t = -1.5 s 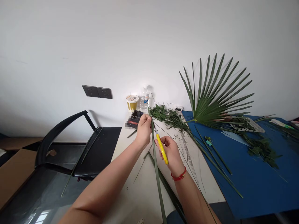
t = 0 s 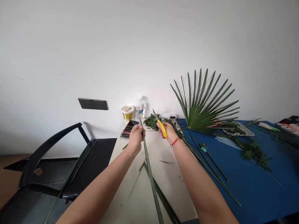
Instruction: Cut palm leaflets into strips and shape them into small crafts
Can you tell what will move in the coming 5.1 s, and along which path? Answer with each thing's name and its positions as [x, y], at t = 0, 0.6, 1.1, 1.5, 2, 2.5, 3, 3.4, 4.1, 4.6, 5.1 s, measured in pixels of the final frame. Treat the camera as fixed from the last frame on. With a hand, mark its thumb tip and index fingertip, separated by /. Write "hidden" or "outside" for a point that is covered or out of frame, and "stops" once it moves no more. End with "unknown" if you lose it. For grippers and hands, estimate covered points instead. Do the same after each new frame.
scissors with yellow and red handles: [160, 124] [168, 160] [164, 169] [160, 171] [160, 171] [160, 171] [160, 171] [160, 171] [160, 171] [164, 168] [168, 167]
long palm leaflet: [150, 171] [143, 171] [148, 183] [152, 182] [149, 178] [137, 177] [141, 173] [150, 172] [155, 158] [129, 130] [121, 131]
thin leaf rib: hidden hidden [198, 174] [193, 165] [191, 171] [144, 149] [136, 140] [131, 147] stops
left hand: [144, 126]/[141, 130] [130, 116]/[129, 120] [134, 130]/[132, 135] [134, 137]/[132, 141] [135, 138]/[134, 144] [121, 132]/[120, 137] [119, 132]/[118, 136] [121, 130]/[121, 135] [156, 146]/[150, 151] [134, 129]/[130, 137] [138, 133]/[137, 137]
right hand: [156, 122]/[162, 127] [168, 160]/[172, 162] [167, 170]/[169, 170] [191, 165]/[192, 163] [196, 158]/[195, 163] [145, 133]/[146, 135] [143, 133]/[144, 134] [150, 170]/[153, 179] [154, 158]/[153, 163] [168, 176]/[167, 174] [166, 147]/[164, 146]

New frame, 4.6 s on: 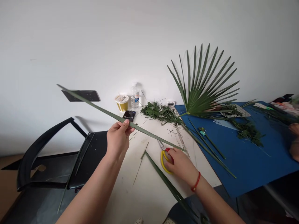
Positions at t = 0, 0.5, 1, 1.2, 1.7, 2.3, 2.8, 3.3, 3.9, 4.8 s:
scissors with yellow and red handles: [165, 155] [169, 155] [169, 155] [169, 155] [169, 155] [169, 155] [170, 151] [177, 156] [182, 153] [191, 141]
long palm leaflet: [124, 121] [114, 123] [117, 128] [124, 134] [120, 136] [99, 141] [91, 144] [100, 142] [100, 140] [123, 147]
left hand: [129, 120]/[126, 128] [134, 124]/[133, 128] [139, 128]/[136, 129] [151, 133]/[149, 132] [152, 134]/[149, 134] [144, 132]/[141, 131] [138, 129]/[136, 130] [147, 132]/[145, 133] [152, 133]/[150, 134] [144, 146]/[142, 144]
right hand: [169, 162]/[168, 160] [165, 135]/[163, 134] [170, 127]/[164, 130] [169, 128]/[164, 131] [165, 132]/[163, 133] [168, 143]/[169, 142] [171, 158]/[171, 153] [166, 156]/[171, 160] [175, 149]/[176, 162] [177, 139]/[186, 142]

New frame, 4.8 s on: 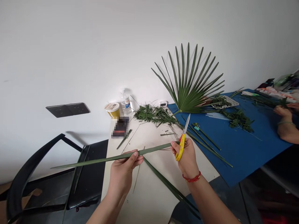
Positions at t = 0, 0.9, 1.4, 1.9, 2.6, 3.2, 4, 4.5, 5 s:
scissors with yellow and red handles: [182, 140] [175, 184] [172, 182] [179, 170] [187, 155] [185, 194] [179, 200] [177, 198] [176, 196]
long palm leaflet: [117, 157] [127, 153] [129, 152] [114, 158] [143, 165] [146, 161] [152, 162] [156, 163] [145, 165]
left hand: [138, 152]/[137, 151] [151, 151]/[149, 151] [150, 153]/[148, 153] [149, 153]/[146, 152] [141, 164]/[139, 163] [144, 161]/[143, 161] [152, 161]/[150, 162] [154, 163]/[152, 164] [154, 163]/[152, 164]
right hand: [171, 140]/[180, 141] [169, 174]/[165, 188] [167, 170]/[161, 185] [164, 169]/[174, 169] [176, 157]/[186, 157] [187, 199]/[187, 209] [175, 198]/[170, 191] unknown

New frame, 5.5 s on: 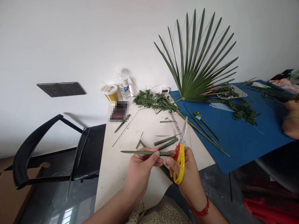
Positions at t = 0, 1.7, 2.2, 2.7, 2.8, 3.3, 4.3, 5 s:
scissors with yellow and red handles: [180, 154] [181, 185] [180, 184] [178, 182] [181, 183] [191, 153] [193, 149] [191, 141]
long palm leaflet: [146, 152] [157, 153] [157, 156] [157, 157] [156, 156] [124, 149] stops
left hand: [160, 152]/[158, 150] [156, 154]/[158, 160] [158, 156]/[160, 162] [157, 155]/[161, 162] [157, 154]/[160, 158] [127, 147]/[128, 149] unknown
right hand: [167, 156]/[176, 154] [179, 186]/[171, 181] unknown

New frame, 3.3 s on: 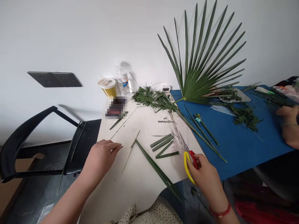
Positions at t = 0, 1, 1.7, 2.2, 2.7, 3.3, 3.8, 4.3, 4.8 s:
scissors with yellow and red handles: [189, 158] [191, 154] [190, 145] [182, 152] stops
short palm leaf segment: [161, 140] [161, 140] [162, 137] [152, 120] [124, 119] [93, 125] [76, 123] [76, 127] [76, 130]
narrow leaf offcut: [165, 121] [165, 121] [165, 121] [165, 121] [160, 109] hidden hidden hidden hidden
right hand: [187, 161]/[191, 160] [190, 157]/[193, 156] [190, 146]/[195, 148] [171, 129]/[169, 130] [163, 105]/[161, 104] [167, 120]/[169, 124] [155, 131]/[149, 132] [119, 141]/[120, 139] [143, 118]/[141, 117]

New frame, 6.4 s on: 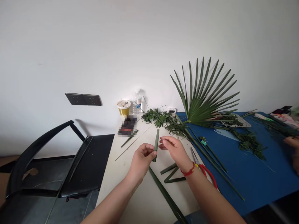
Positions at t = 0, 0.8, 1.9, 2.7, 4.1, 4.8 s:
short palm leaf segment: [156, 145] [157, 147] [158, 150] [151, 144] [161, 154] [161, 153]
narrow palm leaf strip: hidden hidden hidden [162, 147] [167, 157] [167, 151]
left hand: [158, 151]/[154, 149] [153, 156]/[159, 158] [157, 153]/[156, 158] [152, 149]/[150, 155] [155, 162]/[159, 166] [158, 162]/[159, 161]
right hand: [163, 140]/[159, 140] [156, 149]/[158, 153] [159, 149]/[162, 155] [160, 150]/[165, 155] [166, 158]/[167, 161] [163, 153]/[165, 153]

